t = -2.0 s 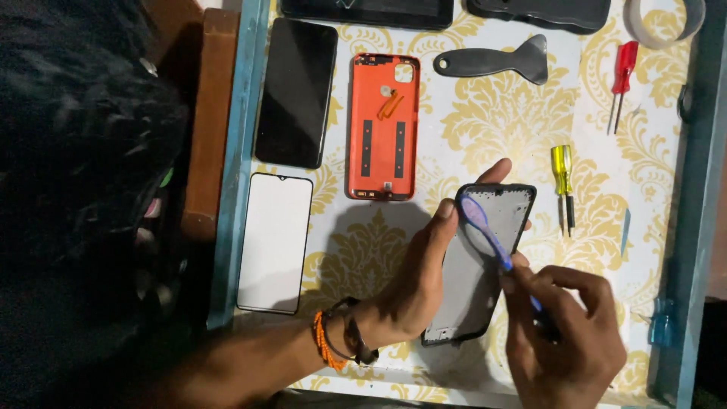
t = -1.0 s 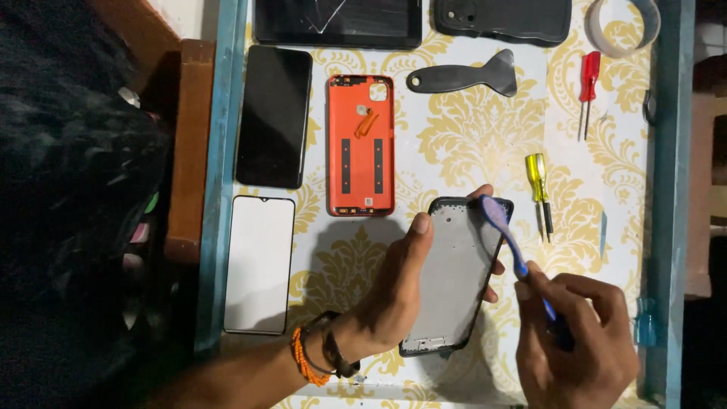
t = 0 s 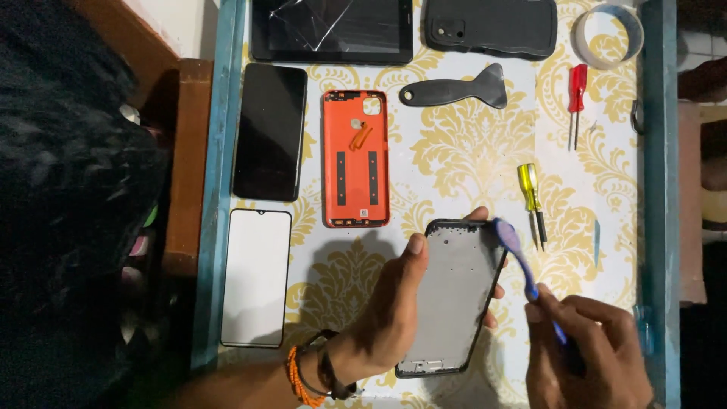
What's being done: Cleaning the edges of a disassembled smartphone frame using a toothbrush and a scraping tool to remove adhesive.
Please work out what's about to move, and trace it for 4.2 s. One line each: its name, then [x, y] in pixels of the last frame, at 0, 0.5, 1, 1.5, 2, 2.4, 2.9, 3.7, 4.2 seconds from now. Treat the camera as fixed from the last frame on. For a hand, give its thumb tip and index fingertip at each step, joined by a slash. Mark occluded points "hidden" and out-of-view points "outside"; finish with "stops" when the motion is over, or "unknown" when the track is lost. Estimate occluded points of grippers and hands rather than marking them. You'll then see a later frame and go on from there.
black-edged silver smartphone frame: [450, 298] [456, 298] [432, 276] [407, 257] [395, 251] [386, 246] [382, 244] [379, 244] [387, 250]
blue and purple toothbrush: [534, 297] [529, 308] [490, 343] [460, 362] [472, 373] [474, 368] [452, 382] [494, 349] [468, 361]
left hand: [423, 236]/[488, 214] [422, 258]/[422, 285] [390, 214]/[456, 189] [350, 199]/[413, 164] [335, 197]/[397, 160] [322, 198]/[382, 156] [317, 198]/[378, 158] [310, 204]/[374, 164] [323, 211]/[380, 161]
right hand: [535, 310]/[549, 305] [529, 326]/[542, 317] [493, 361]/[501, 354] [461, 386]/[472, 382] [473, 388]/[482, 379] [476, 380]/[487, 377] [454, 387]/[463, 389] [493, 361]/[502, 362] [471, 376]/[478, 360]

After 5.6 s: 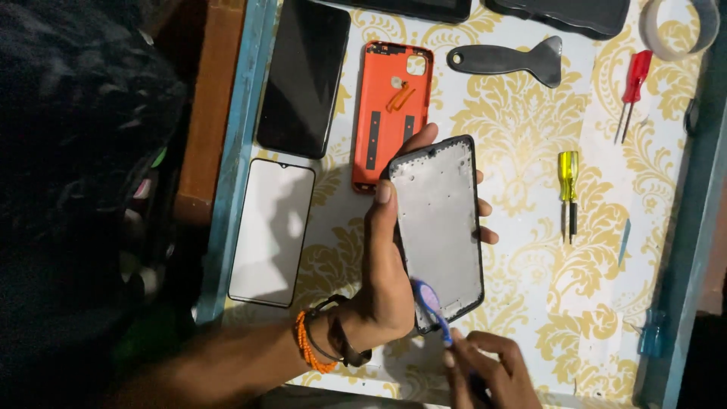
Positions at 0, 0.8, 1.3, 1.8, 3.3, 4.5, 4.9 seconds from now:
black-edged silver smartphone frame: [440, 233] [449, 242] [453, 244] [458, 252] [473, 269] [475, 278] [475, 280]
blue and purple toothbrush: [451, 347] [462, 340] [506, 309] [484, 326] [529, 285] [491, 307] [471, 314]
left hand: [389, 187]/[437, 130] [403, 198]/[450, 137] [413, 207]/[461, 149] [414, 214]/[463, 161] [437, 227]/[488, 181] [437, 233]/[497, 191] [433, 235]/[497, 189]
right hand: [448, 359]/[459, 344] [460, 353]/[470, 363] [501, 324]/[511, 327] [484, 344]/[494, 344] [525, 301]/[542, 308] [486, 330]/[499, 328] [469, 336]/[481, 335]

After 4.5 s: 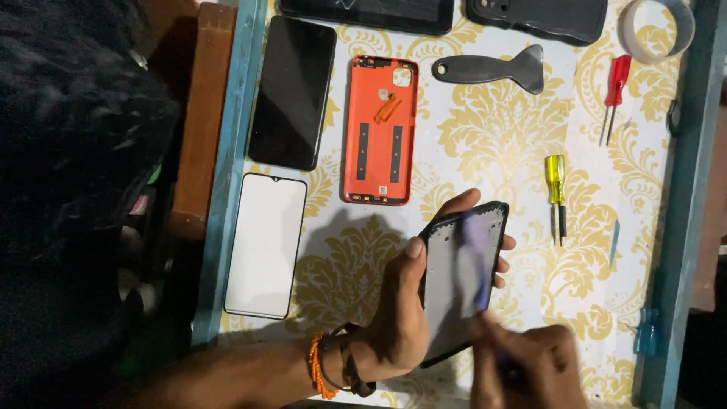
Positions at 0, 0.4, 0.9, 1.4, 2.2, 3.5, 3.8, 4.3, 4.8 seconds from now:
black-edged silver smartphone frame: [460, 282] [460, 284] [465, 284] [463, 282] [447, 271] [431, 256] [431, 254] [431, 250] [435, 249]
blue and purple toothbrush: [483, 309] [464, 317] [483, 315] [521, 306] [485, 327] [448, 366] [447, 374] [472, 369] [492, 343]
left hand: [419, 240]/[478, 195] [415, 242]/[477, 194] [422, 241]/[483, 195] [424, 237]/[483, 190] [393, 226]/[445, 173] [380, 213]/[434, 161] [379, 209]/[429, 158] [375, 204]/[428, 153] [378, 203]/[423, 152]
right hand: [480, 332]/[491, 329] [463, 339]/[474, 337] [478, 338]/[493, 335] [518, 323]/[530, 330] [483, 343]/[493, 341] [458, 377]/[489, 393] [454, 379]/[485, 397] [468, 379]/[481, 380] [488, 363]/[500, 353]

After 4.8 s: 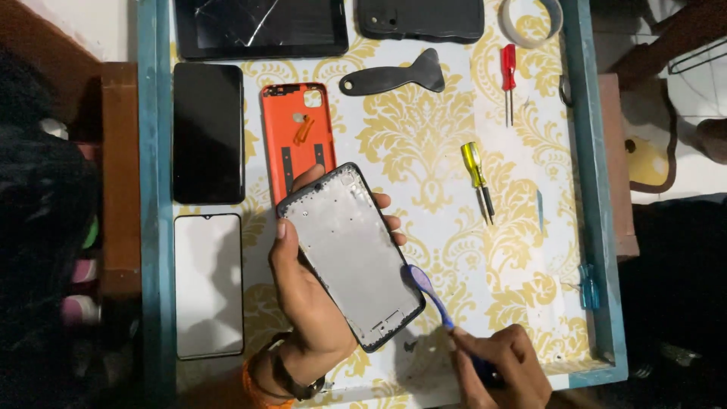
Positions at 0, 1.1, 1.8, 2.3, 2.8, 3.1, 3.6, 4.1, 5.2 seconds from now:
black-edged silver smartphone frame: [352, 256] [347, 248] [346, 248] [346, 250] [351, 258] [351, 255] [353, 259] [350, 259] [397, 256]
blue and purple toothbrush: [452, 331] [461, 342] [434, 372] [417, 385] [410, 385] [416, 369] [404, 368] [430, 337] [557, 204]
left hand: [286, 224]/[326, 168] [262, 226]/[305, 159] [257, 226]/[301, 163] [265, 226]/[305, 165] [272, 234]/[315, 174] [271, 235]/[313, 172] [278, 235]/[321, 177] [275, 234]/[318, 175] [390, 217]/[394, 182]
right hand: [451, 351]/[460, 338] [475, 345]/[485, 351] [447, 384]/[466, 391] [430, 387]/[463, 395] [424, 396]/[444, 405] [441, 380]/[447, 380] [420, 385]/[427, 376] [451, 349]/[458, 344] [561, 219]/[575, 208]

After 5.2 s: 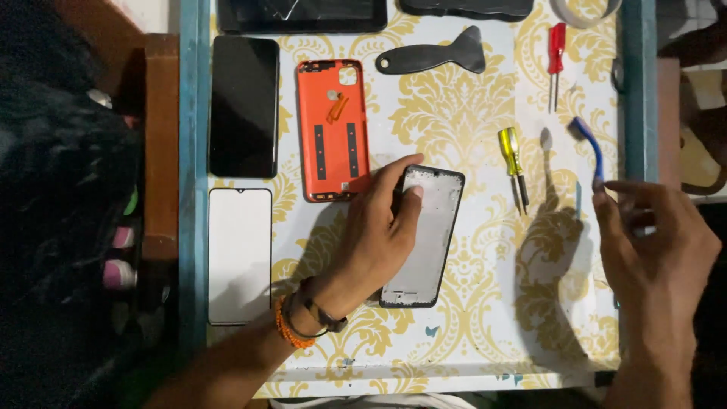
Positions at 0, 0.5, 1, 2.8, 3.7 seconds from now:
blue and purple toothbrush: [599, 184] [580, 165] [583, 175] stops
red-handled screwdriver: [556, 65] [556, 65] [543, 53] [475, 280] [549, 289]
left hand: [415, 196]/[420, 160] [428, 224]/[424, 177] [424, 313]/[443, 213] [400, 190]/[402, 178] [148, 155]/[121, 154]
right hand: [601, 202]/[618, 191] [575, 174]/[587, 166] [541, 56]/[568, 20] [483, 289]/[484, 281] [558, 316]/[556, 298]

